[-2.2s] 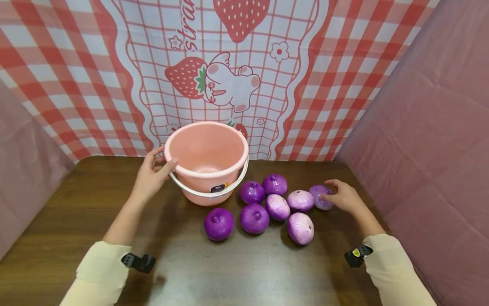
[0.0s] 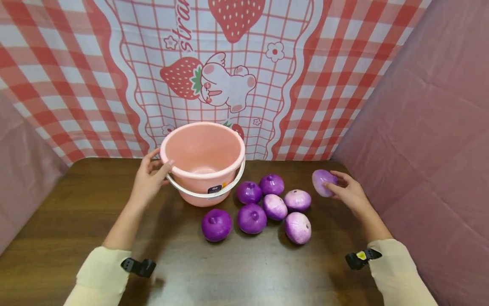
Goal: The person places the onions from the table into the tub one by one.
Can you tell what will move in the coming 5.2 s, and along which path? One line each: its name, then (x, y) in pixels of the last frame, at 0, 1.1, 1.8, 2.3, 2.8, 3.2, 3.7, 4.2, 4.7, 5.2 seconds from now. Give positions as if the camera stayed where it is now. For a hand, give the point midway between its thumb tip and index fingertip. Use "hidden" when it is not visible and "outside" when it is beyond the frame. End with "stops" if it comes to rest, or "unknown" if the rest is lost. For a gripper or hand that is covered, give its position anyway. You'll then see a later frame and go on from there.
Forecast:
light purple onion: (324, 183) (311, 169) (302, 164) (297, 160) (288, 157) (280, 154) (272, 153) (266, 151) (257, 150) (248, 148)
right hand: (331, 177) (318, 163) (310, 159) (305, 155) (296, 151) (288, 149) (279, 148) (273, 146) (265, 144) (256, 143)

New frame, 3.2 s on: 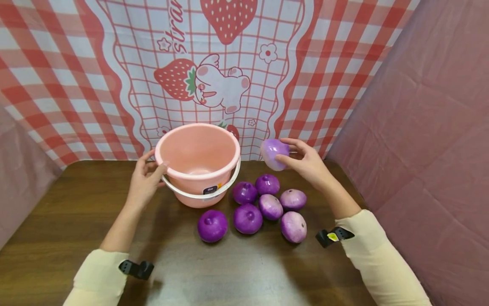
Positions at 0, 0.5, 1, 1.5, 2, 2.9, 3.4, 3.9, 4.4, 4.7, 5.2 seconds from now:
light purple onion: (274, 154) (266, 153) (260, 151) (251, 150) (243, 148) (228, 144) (222, 142) (213, 141) (208, 139) stops
right hand: (282, 149) (273, 148) (267, 146) (260, 144) (250, 143) (237, 139) (231, 137) (221, 136) (215, 134) (214, 134) (212, 137)

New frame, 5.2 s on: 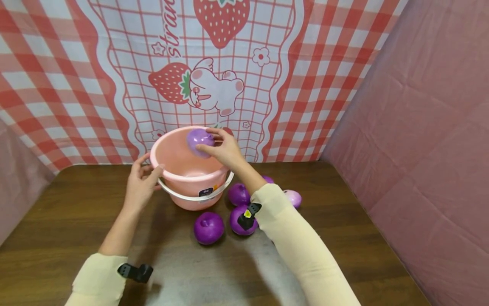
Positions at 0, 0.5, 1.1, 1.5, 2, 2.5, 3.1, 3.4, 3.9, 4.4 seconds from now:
light purple onion: (200, 143) (194, 175) stops
right hand: (206, 139) (209, 141) (212, 139) (216, 138) (225, 136) (237, 138) (252, 144) (258, 148) (269, 156) (275, 165)

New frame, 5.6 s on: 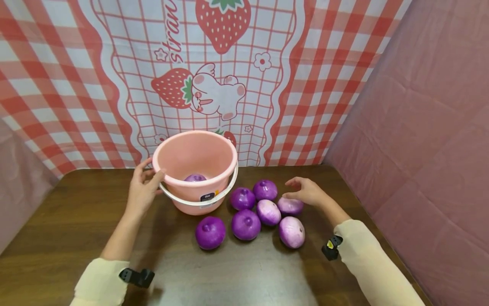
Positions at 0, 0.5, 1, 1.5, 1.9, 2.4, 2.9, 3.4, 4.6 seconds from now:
purple and white onion: (290, 205) (290, 205) (291, 205) (291, 204) (294, 200) (294, 197) (293, 193) (292, 187) (283, 177)
right hand: (289, 190) (292, 195) (291, 199) (291, 199) (295, 196) (297, 191) (296, 187) (295, 182) (286, 170)

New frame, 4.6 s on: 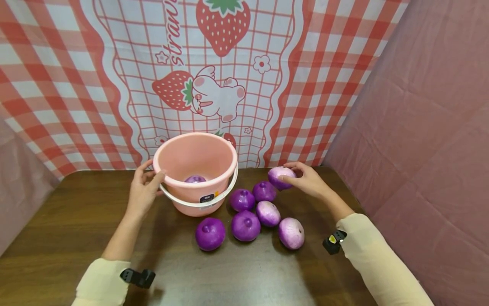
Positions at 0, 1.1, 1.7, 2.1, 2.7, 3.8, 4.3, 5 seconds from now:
purple and white onion: (282, 178) (278, 169) (271, 164) (264, 160) (257, 155) (239, 151) (232, 151) (225, 151)
right hand: (286, 171) (282, 163) (275, 157) (269, 153) (262, 148) (246, 143) (238, 143) (231, 144)

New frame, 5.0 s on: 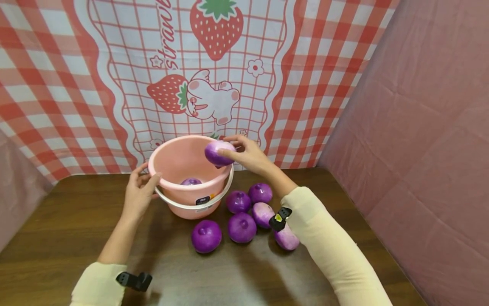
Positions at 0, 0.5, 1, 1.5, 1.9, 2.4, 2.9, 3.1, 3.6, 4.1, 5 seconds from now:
purple and white onion: (220, 153) (213, 153) (208, 154) (205, 155) (203, 154) (199, 153) (196, 154) (195, 155) (191, 178) stops
right hand: (226, 146) (220, 146) (214, 146) (211, 147) (209, 147) (204, 147) (200, 148) (198, 149) (197, 150) (203, 146) (229, 138)

